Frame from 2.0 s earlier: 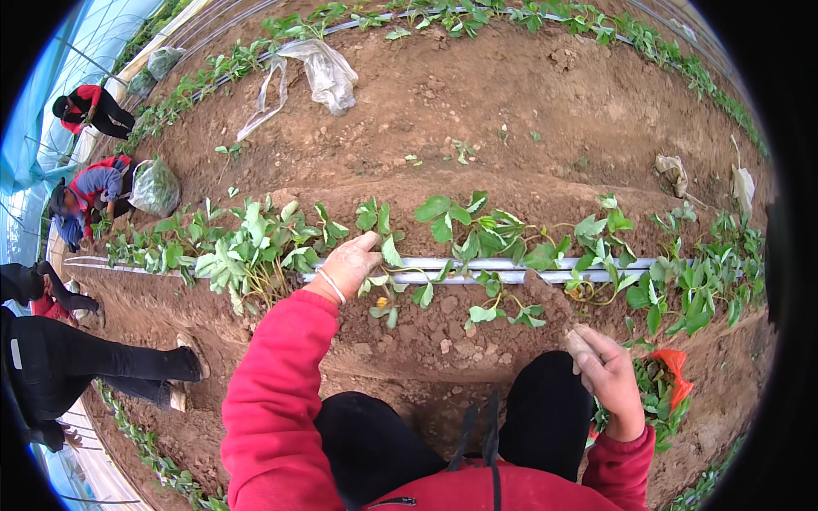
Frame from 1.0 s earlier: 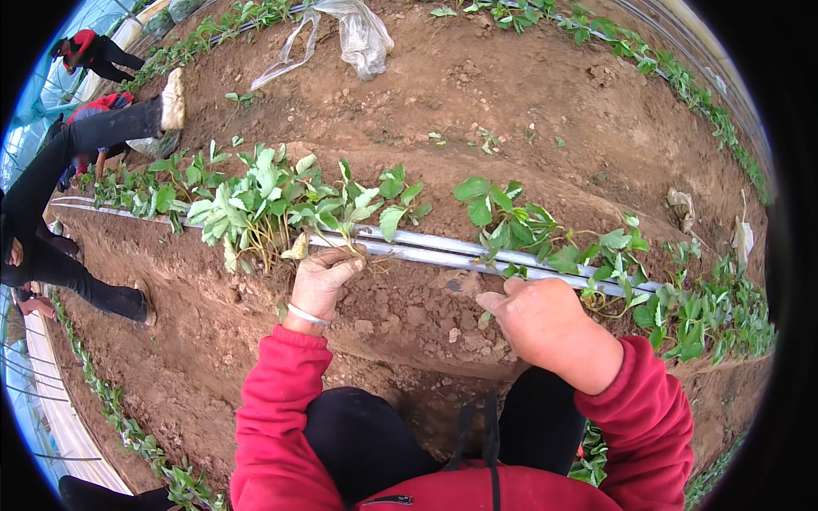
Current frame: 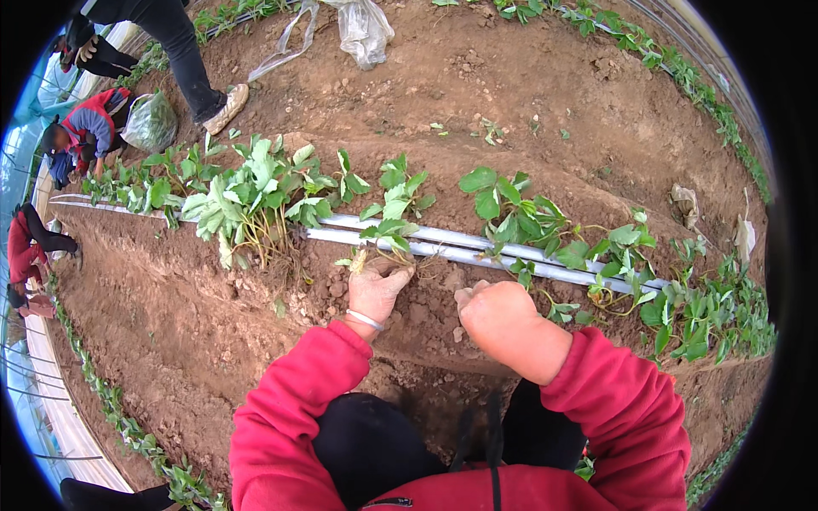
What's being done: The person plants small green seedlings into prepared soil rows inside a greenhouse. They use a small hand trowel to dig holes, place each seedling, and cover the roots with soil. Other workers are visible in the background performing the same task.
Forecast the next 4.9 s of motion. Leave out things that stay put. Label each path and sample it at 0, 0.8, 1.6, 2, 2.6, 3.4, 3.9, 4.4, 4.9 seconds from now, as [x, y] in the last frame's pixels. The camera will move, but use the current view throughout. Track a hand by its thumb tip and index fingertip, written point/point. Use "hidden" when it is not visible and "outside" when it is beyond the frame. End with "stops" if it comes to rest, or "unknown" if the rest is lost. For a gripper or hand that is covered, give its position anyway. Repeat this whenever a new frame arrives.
small hand trowel: [463, 293] [466, 292] [448, 313] [452, 304] [481, 307] [470, 310] [474, 312] [477, 316] [475, 330]
small seedling with a yellow leaf: [387, 243] [415, 257] [418, 265] [424, 260] [416, 270] stops
bunch of green seedlings: [249, 202] [249, 202] [249, 202] [249, 202] [249, 202] [149, 216] [127, 247] [155, 354] [232, 362]
left hand: [413, 271]/[412, 259] [418, 279]/[412, 272] [420, 287]/[409, 271] [426, 278]/[416, 267] [327, 275]/[324, 256] [208, 247]/[179, 242] [166, 272]/[148, 264] [193, 358]/[177, 357] [259, 343]/[248, 345]
right hand: [479, 316]/[476, 305] [484, 327]/[478, 302] [460, 327]/[458, 299] [460, 337]/[457, 301] [518, 350]/[508, 331] [508, 345]/[497, 327] [505, 341]/[496, 324] [509, 343]/[503, 323] [509, 359]/[501, 338]

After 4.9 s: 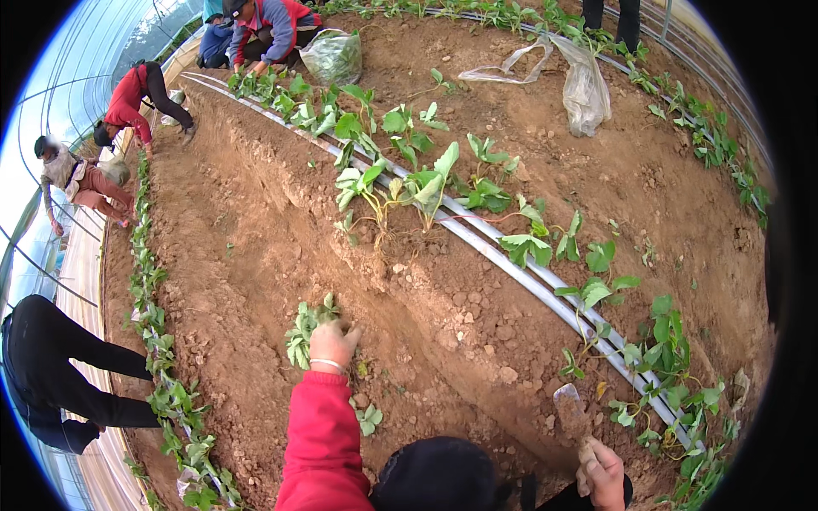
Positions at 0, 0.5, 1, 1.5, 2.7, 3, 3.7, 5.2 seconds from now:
small hand trowel: [575, 424] [570, 417] [557, 431] [520, 401] [455, 395] [488, 416] [487, 418] [545, 314]
broad-leaved seedling with a reddish stem: [431, 189] [444, 184] [318, 228] [360, 363] [358, 367] [358, 367] [365, 360] [360, 305]
left hand: [361, 331]/[346, 326] [437, 228]/[424, 222] [377, 278]/[378, 259] [389, 373]/[384, 371] [438, 354]/[444, 343] [427, 403]/[428, 381] [378, 380]/[372, 375] [406, 325]/[405, 316]
right hand: [590, 459]/[589, 439] [580, 458]/[580, 436] [571, 470]/[572, 444] [537, 438]/[520, 431] [448, 445]/[458, 443] [487, 457]/[501, 449] [490, 444]/[494, 447] [581, 337]/[582, 336]

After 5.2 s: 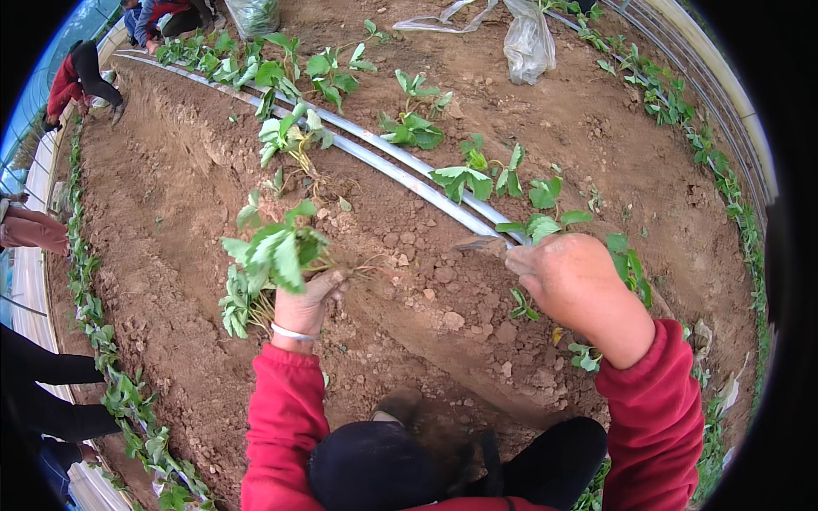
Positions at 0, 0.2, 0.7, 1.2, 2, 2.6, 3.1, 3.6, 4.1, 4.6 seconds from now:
small hand trowel: [492, 247] [491, 243] [501, 232] [484, 230] [503, 264] [512, 277] [515, 280] [515, 281] [550, 286] [549, 298]
broad-leaved seedling with a reddish stem: [284, 253] [327, 231] [318, 202] [339, 199] [436, 187] [408, 209] [421, 266] [439, 245] [446, 229] [465, 225]
left hand: [337, 271]/[336, 261] [379, 253]/[374, 232] [365, 229]/[358, 209] [385, 232]/[381, 220] [449, 216]/[451, 215] [454, 237]/[444, 217] [425, 252]/[435, 236] [437, 253]/[439, 248] [455, 252]/[448, 236] [456, 256]/[458, 245]
right hand: [536, 270]/[537, 269] [538, 268]/[541, 269] [550, 253]/[547, 251] [527, 243]/[527, 242] [524, 285]/[520, 281] [533, 298]/[526, 291] [529, 304]/[525, 298] [527, 310]/[523, 307] [555, 318]/[551, 298] [557, 320]/[551, 295]

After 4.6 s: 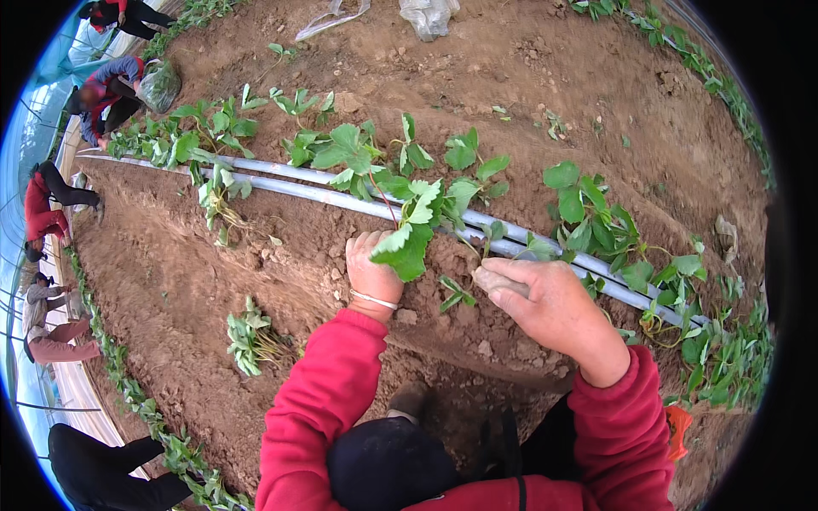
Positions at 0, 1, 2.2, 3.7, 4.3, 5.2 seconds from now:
small hand trowel: [488, 271] [434, 288] [484, 388] [477, 335] [494, 373] [323, 350]
broad-leaved seedling with a reddish stem: [399, 215] [394, 238] [388, 240] [408, 248] stops
leafy seedling with yellow-green stems: [222, 198] [222, 198] [222, 198] [228, 189] [183, 240] [122, 266]
left hand: [400, 248]/[397, 237] [412, 259]/[397, 241] [386, 256]/[383, 233] [271, 214]/[259, 223] [221, 306]/[222, 289] [167, 341]/[184, 320]
right hand: [502, 294]/[492, 265] [437, 295]/[436, 273] [504, 412]/[494, 375] [508, 362]/[511, 344] [494, 403]/[508, 385] [319, 372]/[354, 357]

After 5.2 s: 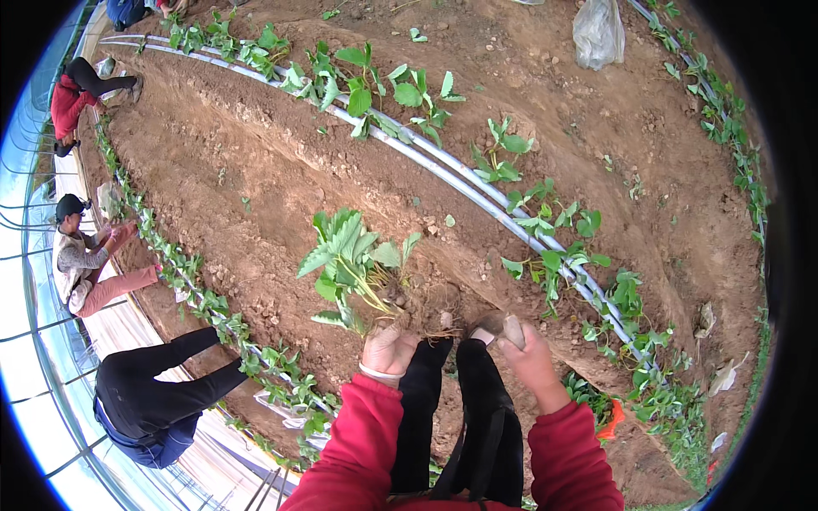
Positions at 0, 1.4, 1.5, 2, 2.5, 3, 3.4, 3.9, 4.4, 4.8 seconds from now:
small hand trowel: [498, 330] [503, 241] [499, 233] [492, 222] [491, 223] [502, 235] [497, 234] [506, 238] [514, 249] [526, 265]
leafy seedling with yellow-green stems: [355, 266] [365, 222] [383, 213] [367, 213] [378, 203] [416, 202] [424, 237] [459, 239] [496, 223] [511, 224]
left hand: [398, 322]/[398, 298] [385, 268]/[378, 257] [388, 269]/[379, 255] [410, 262]/[399, 248] [422, 254]/[407, 236] [456, 241]/[449, 230] [453, 251]/[444, 234] [464, 250]/[460, 233] [471, 236]/[465, 220] [481, 243]/[474, 222]
right hand: [500, 344]/[512, 335] [513, 270]/[514, 252] [511, 260]/[510, 245] [511, 246]/[505, 237] [498, 239]/[496, 235] [514, 258]/[511, 248] [508, 259]/[505, 246] [517, 264]/[515, 250] [529, 285]/[524, 259] [530, 286]/[524, 267]

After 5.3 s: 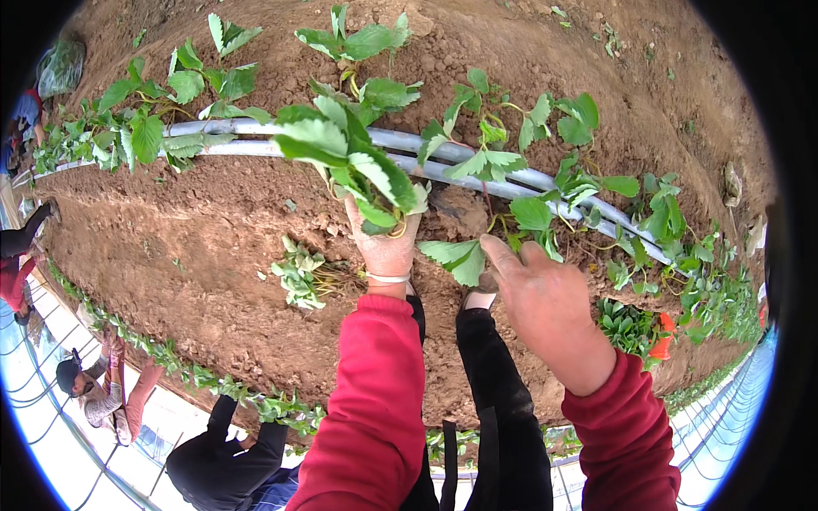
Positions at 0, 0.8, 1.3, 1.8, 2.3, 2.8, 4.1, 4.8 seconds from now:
small hand trowel: [467, 217] [448, 305] [428, 271] [416, 270] [408, 201] hidden [426, 313] [402, 346]
leafy seedling with yellow-green stems: [355, 166] [355, 164] [350, 204] [342, 211] [338, 219] [369, 190] [387, 201] [387, 201]
left hand: [416, 204]/[372, 176] [385, 193]/[364, 177] [387, 211]/[363, 188] [386, 207]/[372, 190] [385, 215]/[372, 198] [363, 203]/[364, 186] [414, 338]/[441, 314] [375, 304]/[374, 279]
right hand: [519, 279]/[497, 244] [455, 358]/[461, 321] [409, 302]/[447, 269] [398, 304]/[433, 270] [422, 261]/[419, 223] [446, 286]/[438, 248] [444, 372]/[433, 371] [408, 403]/[418, 393]

